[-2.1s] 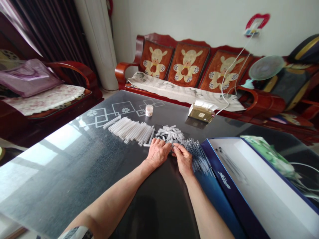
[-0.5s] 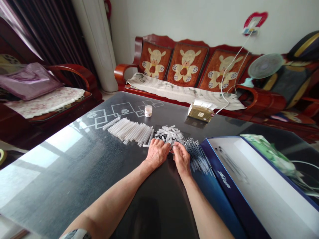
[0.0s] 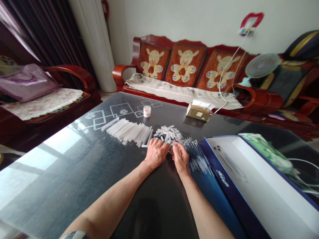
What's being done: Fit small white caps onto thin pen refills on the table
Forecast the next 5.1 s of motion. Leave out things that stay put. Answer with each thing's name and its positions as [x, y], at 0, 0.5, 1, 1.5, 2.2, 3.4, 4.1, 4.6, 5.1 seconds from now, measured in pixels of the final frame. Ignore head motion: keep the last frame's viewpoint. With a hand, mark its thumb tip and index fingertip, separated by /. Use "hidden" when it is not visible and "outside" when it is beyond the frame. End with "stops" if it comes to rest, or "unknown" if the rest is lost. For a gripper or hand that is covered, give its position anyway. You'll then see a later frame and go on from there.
translucent white pen barrel: [147, 146] [146, 146] [145, 146] [145, 146] [145, 145] [144, 145] [173, 150] [181, 146] [169, 147]
thin pen refill: hidden hidden hidden hidden [175, 146] [196, 157] hidden hidden hidden
left hand: [169, 147]/[168, 146] [170, 147]/[168, 146] [167, 146]/[167, 144] [168, 146]/[167, 144] [170, 147]/[169, 144] [164, 147]/[167, 142] [171, 152]/[178, 150] [175, 157]/[181, 152] [167, 146]/[168, 142]
right hand: [174, 146]/[172, 144] [173, 146]/[172, 144] [175, 145]/[175, 144] [174, 147]/[171, 144] [180, 145]/[179, 145] [195, 151]/[193, 150] [179, 149]/[177, 146] [188, 137]/[184, 140] [175, 142]/[175, 142]

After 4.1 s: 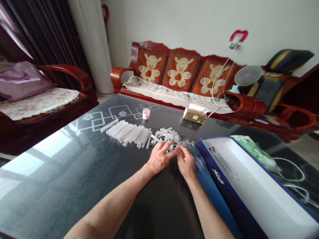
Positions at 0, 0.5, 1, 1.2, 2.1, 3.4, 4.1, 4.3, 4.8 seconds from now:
translucent white pen barrel: [172, 151] [180, 147] [169, 148] [169, 147] [171, 146] [170, 146] [164, 156] [165, 155] [166, 147]
left hand: [172, 153]/[178, 150] [175, 157]/[181, 152] [167, 147]/[168, 143] [167, 147]/[168, 144] [173, 146]/[170, 152] [172, 148]/[168, 149] [173, 146]/[172, 151] [173, 146]/[172, 151] [171, 143]/[169, 148]
right hand: [178, 150]/[176, 147] [186, 138]/[182, 141] [175, 143]/[175, 143] [172, 144]/[172, 144] [177, 142]/[174, 144] [175, 141]/[173, 141] [177, 141]/[174, 142] [177, 140]/[174, 140] [188, 138]/[185, 137]

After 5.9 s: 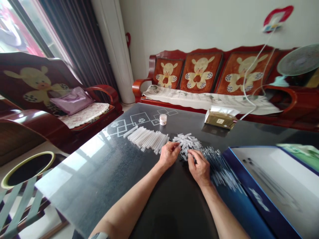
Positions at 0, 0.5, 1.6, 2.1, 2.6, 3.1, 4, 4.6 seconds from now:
translucent white pen barrel: [175, 145] [135, 131] hidden hidden hidden hidden hidden hidden
translucent white pen barrel: [259, 179] [259, 179] hidden [262, 179] [263, 159] [190, 160] [164, 155] [163, 157]
left hand: [179, 146]/[180, 145] [143, 130]/[143, 130] [175, 157]/[173, 159] [174, 157]/[173, 159] [175, 156]/[174, 158] [186, 166]/[189, 159] [184, 157]/[185, 156] [185, 157]/[184, 156]
right hand: [191, 155]/[187, 151] [191, 154]/[187, 152] [222, 144]/[216, 141] [252, 169]/[250, 172] [256, 141]/[265, 131] [193, 157]/[194, 152] [190, 157]/[187, 155] [190, 157]/[188, 155]

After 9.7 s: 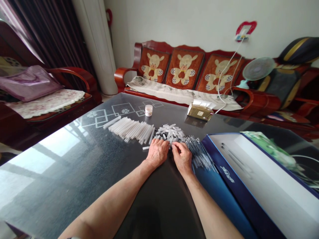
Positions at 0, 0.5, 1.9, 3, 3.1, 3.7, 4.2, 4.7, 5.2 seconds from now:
translucent white pen barrel: [148, 148] [146, 147] [148, 145] [174, 144] [173, 144] [174, 143] [175, 144] [173, 142] [165, 140]
thin pen refill: [171, 145] [180, 144] [198, 153] hidden hidden hidden hidden hidden hidden
left hand: [169, 145]/[169, 145] [170, 145]/[170, 144] [170, 146]/[173, 143] [171, 146]/[171, 143] [172, 146]/[170, 145] [173, 146]/[171, 151] [176, 144]/[175, 153] [172, 145]/[169, 146] [166, 141]/[166, 148]
right hand: [174, 145]/[172, 144] [186, 141]/[184, 142] [199, 145]/[196, 143] [182, 137]/[181, 138] [178, 138]/[179, 138] [180, 137]/[178, 139] [183, 137]/[178, 136] [179, 137]/[178, 138] [200, 132]/[197, 132]

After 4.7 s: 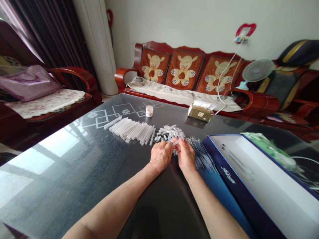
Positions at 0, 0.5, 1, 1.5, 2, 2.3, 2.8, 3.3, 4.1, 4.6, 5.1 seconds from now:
translucent white pen barrel: [174, 143] [166, 141] [163, 140] [161, 138] [124, 115] [113, 120] [115, 120] hidden hidden hidden hidden
translucent white pen with black tip: [236, 159] [236, 159] [236, 159] [236, 159] [236, 159] [236, 159] [236, 159] [236, 159] [237, 160] [238, 160] [233, 148]
left hand: [173, 146]/[170, 147] [168, 142]/[167, 149] [165, 141]/[165, 143] [163, 141]/[165, 138] [126, 116]/[127, 117] [115, 120]/[116, 120] [114, 121]/[117, 123] [115, 116]/[117, 118] [158, 148]/[159, 147] stops
right hand: [180, 138]/[180, 139] [201, 134]/[199, 133] [181, 142]/[182, 138] [179, 145]/[175, 140] [178, 145]/[175, 141] [178, 145]/[174, 141] [178, 145]/[174, 141] [178, 145]/[173, 142] [223, 133]/[218, 131] [231, 156]/[227, 152] [220, 136]/[222, 125]

